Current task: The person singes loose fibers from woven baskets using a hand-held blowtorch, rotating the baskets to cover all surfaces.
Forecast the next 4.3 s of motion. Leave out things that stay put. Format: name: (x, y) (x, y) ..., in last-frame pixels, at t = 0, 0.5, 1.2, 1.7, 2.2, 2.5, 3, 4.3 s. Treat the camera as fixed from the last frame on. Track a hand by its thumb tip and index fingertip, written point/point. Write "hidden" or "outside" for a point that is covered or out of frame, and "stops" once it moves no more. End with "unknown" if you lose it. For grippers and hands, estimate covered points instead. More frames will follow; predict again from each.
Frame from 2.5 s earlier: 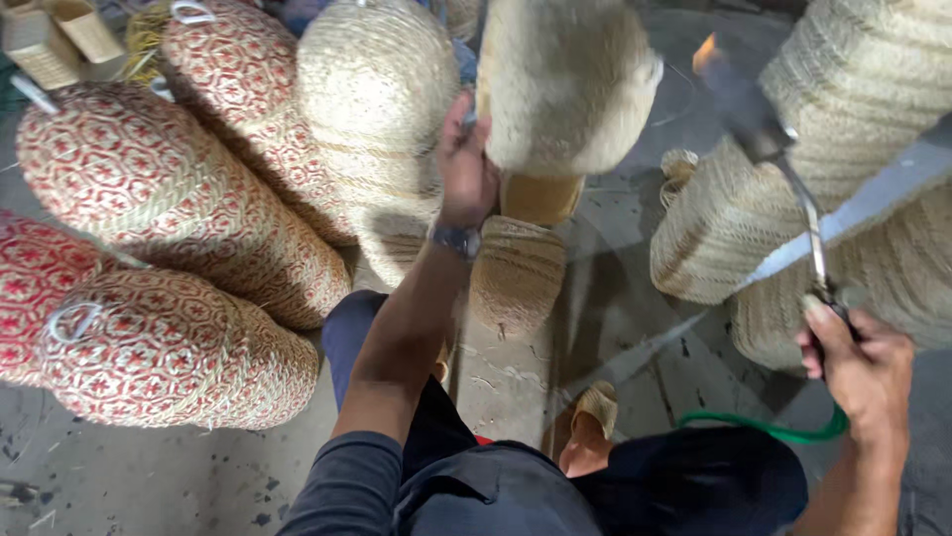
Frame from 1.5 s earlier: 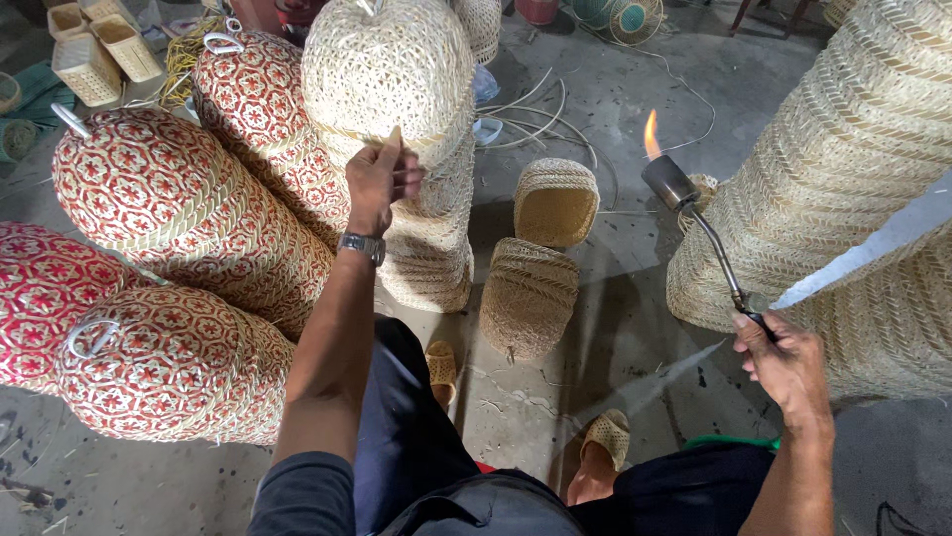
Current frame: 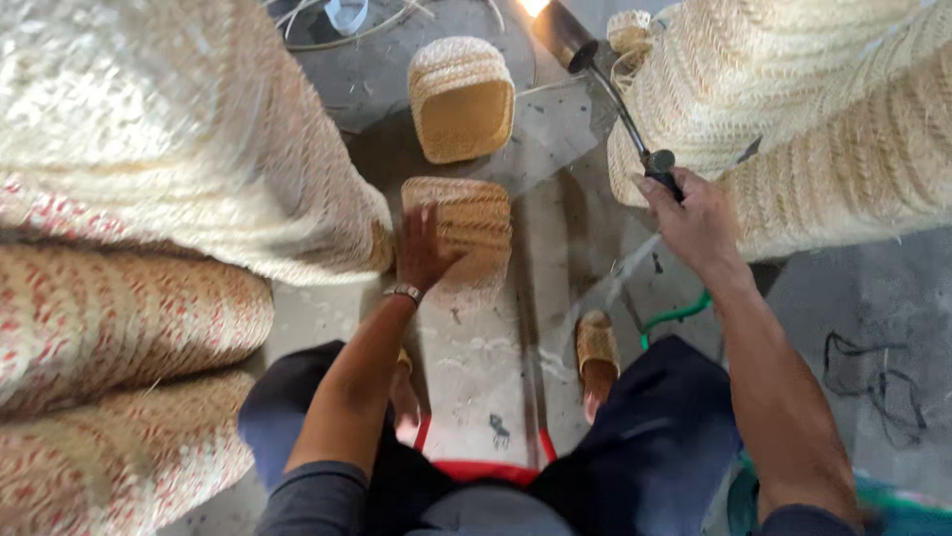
hand-held gas blowtorch: (613, 98) (586, 86) (613, 71) (602, 77) (578, 91) (604, 72) (612, 69) (604, 119)
short stack of nested woven baskets: (458, 238) (461, 262) (555, 339) (553, 347) (546, 337) stops
short stack of nested woven baskets: (461, 100) (461, 100) (461, 100) (461, 100) (461, 100) (461, 100) (461, 100) (443, 258)
left hand: (468, 256)/(432, 204) (468, 239)/(443, 222) (519, 339)/(502, 341) (495, 375)/(485, 379) (518, 392)/(504, 396) (538, 430)/(521, 437) (434, 119)/(448, 134) (481, 225)/(469, 234)
right hand: (641, 180)/(656, 196) (618, 154)/(630, 165) (640, 152)/(645, 169) (631, 157)/(642, 164) (610, 162)/(622, 162) (628, 159)/(641, 165) (638, 151)/(649, 163) (646, 190)/(658, 188)

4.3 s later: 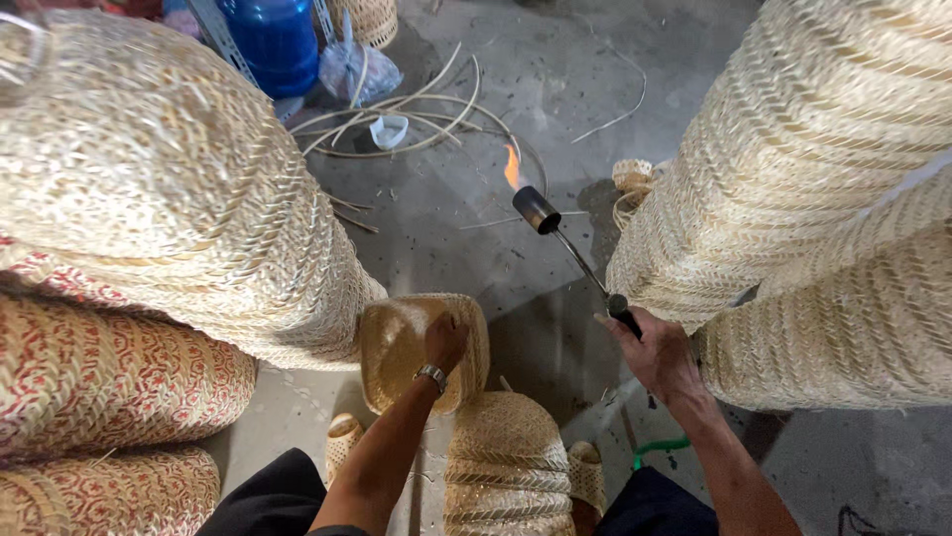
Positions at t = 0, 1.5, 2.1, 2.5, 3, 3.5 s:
hand-held gas blowtorch: (573, 253) (695, 370) (696, 295) (652, 284) (596, 280) (569, 235)
short stack of nested woven baskets: (506, 465) (506, 465) (506, 465) (506, 465) (508, 451) (524, 434)
short stack of nested woven baskets: (422, 351) (414, 407) (589, 319) (579, 347) stops
left hand: (464, 325)/(451, 332) (441, 410)/(439, 415) (572, 351)/(573, 346) (511, 476)/(488, 444) (490, 434)/(480, 424) (479, 499)/(462, 504)
right hand: (606, 323)/(621, 320) (655, 459)/(656, 446) (664, 402)/(670, 405) (641, 387)/(652, 399) (592, 376)/(613, 404) (579, 335)/(601, 338)

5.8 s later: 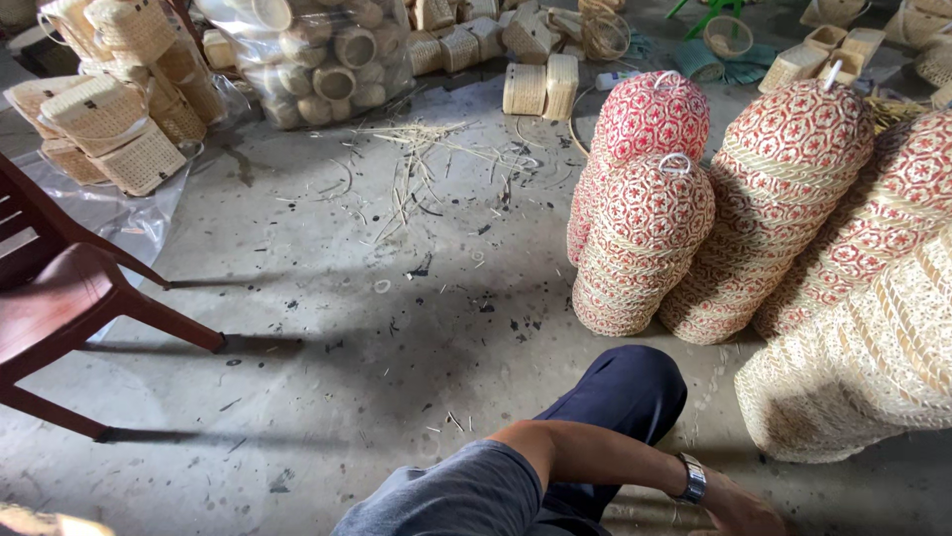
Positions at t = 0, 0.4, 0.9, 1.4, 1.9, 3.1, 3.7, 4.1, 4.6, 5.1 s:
short stack of nested woven baskets: hidden outside outside outside outside (721, 524) (827, 531) stops
pale woven basket with loop: hidden hidden hidden hidden hidden (642, 419) (817, 392) (761, 383) (745, 365) (751, 343)
left hand: outside outside (718, 499)/(706, 467) outside/(694, 532) outside (659, 482)/(649, 479) (771, 349)/(775, 344) (761, 293)/(716, 310) (727, 271)/(690, 287) (704, 279)/(737, 293)
right hand: (851, 469)/(864, 501) (898, 489)/(910, 522) outside outside outside outside outside outside outside outside

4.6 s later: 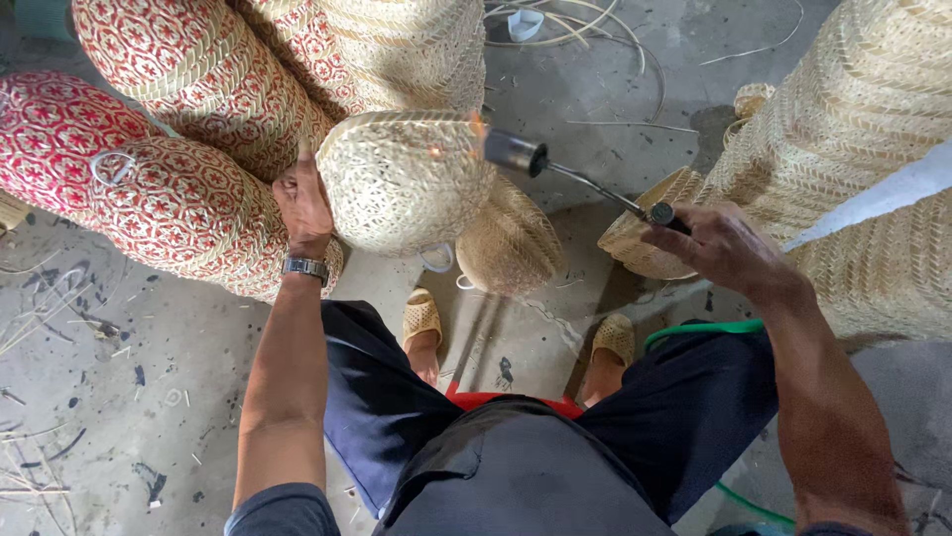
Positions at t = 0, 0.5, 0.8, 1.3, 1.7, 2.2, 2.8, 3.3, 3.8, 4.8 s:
hand-held gas blowtorch: (580, 179) (577, 178) (577, 184) (566, 197) (565, 200) (563, 191) (560, 178) (555, 194) (537, 178) (538, 219)
pale woven basket with loop: (405, 182) (387, 168) (375, 148) (378, 129) (388, 143) (417, 166) (436, 184) (435, 186) (443, 190) (397, 177)
left hand: (306, 150)/(313, 187) (307, 174)/(334, 153) (311, 183)/(342, 161) (316, 184)/(344, 164) (309, 181)/(334, 177) (337, 181)/(355, 210) (391, 209)/(401, 221) (386, 216)/(400, 214) (414, 222)/(426, 215) (373, 211)/(374, 190)
right hand: (646, 241)/(669, 249) (650, 241)/(673, 244) (647, 244)/(671, 249) (627, 255)/(640, 247) (638, 249)/(664, 258) (627, 237)/(658, 242) (620, 218)/(629, 219) (615, 233)/(636, 233) (598, 229)/(624, 233) (591, 258)/(618, 258)

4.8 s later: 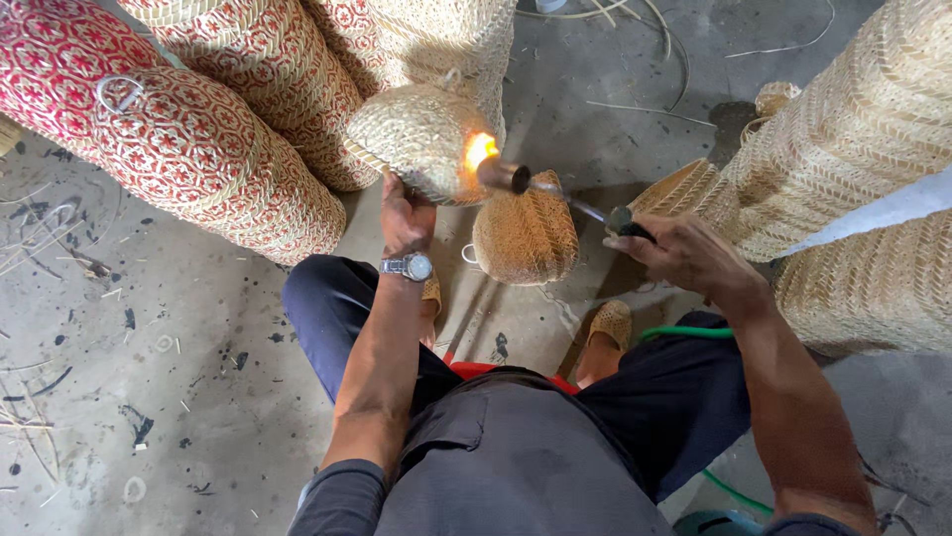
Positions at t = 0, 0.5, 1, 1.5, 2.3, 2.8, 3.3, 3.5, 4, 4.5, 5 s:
hand-held gas blowtorch: (565, 201) (569, 202) (572, 209) (618, 158) (614, 143) (594, 101) (607, 106) (626, 102) (642, 75) (609, 107) (529, 185)
pale woven basket with loop: (421, 143) (424, 135) (421, 119) (427, 117) (429, 102) (481, 123) (467, 127) (480, 125) (541, 210) (537, 253) (513, 144)
left hand: (393, 174)/(396, 153) (402, 193)/(395, 182) (366, 169)/(370, 152) (337, 134)/(343, 127) (430, 182)/(443, 168) (473, 231)/(479, 213) (479, 235)/(484, 211) (505, 231)/(510, 209) (539, 244)/(519, 200) (467, 252)/(479, 239) (458, 198)/(454, 177)
right hand: (614, 246)/(639, 251) (622, 241)/(642, 247) (634, 250)/(647, 250) (681, 222)/(699, 251) (676, 206)/(686, 223) (634, 166)/(656, 185) (646, 183)/(657, 188) (614, 196)/(628, 217) (625, 184)/(634, 204) (619, 198)/(635, 203) (575, 246)/(585, 242)

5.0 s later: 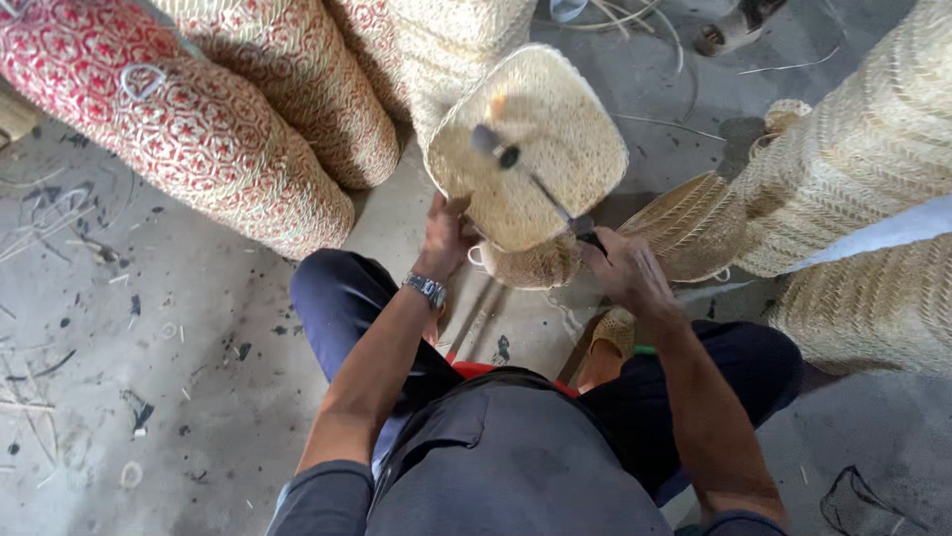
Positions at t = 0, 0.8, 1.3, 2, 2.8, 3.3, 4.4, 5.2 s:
hand-held gas blowtorch: (538, 185) (570, 212) (598, 181) (628, 191) (583, 204) (619, 188) (601, 162) (672, 129)
pale woven basket with loop: (525, 146) (456, 103) (476, 123) (474, 120) (494, 152) (469, 167) (507, 182) (557, 242)
left hand: (468, 195)/(466, 176) (421, 181)/(405, 161) (436, 195)/(425, 178) (429, 186)/(424, 171) (435, 182)/(437, 170) (408, 159)/(411, 161) (461, 218)/(408, 184) (501, 301)/(495, 276)
right hand: (581, 246)/(590, 243) (613, 271)/(623, 266) (624, 247)/(645, 249) (656, 263)/(671, 261) (619, 268)/(619, 258) (651, 253)/(654, 270) (604, 231)/(618, 237) (648, 213)/(656, 225)

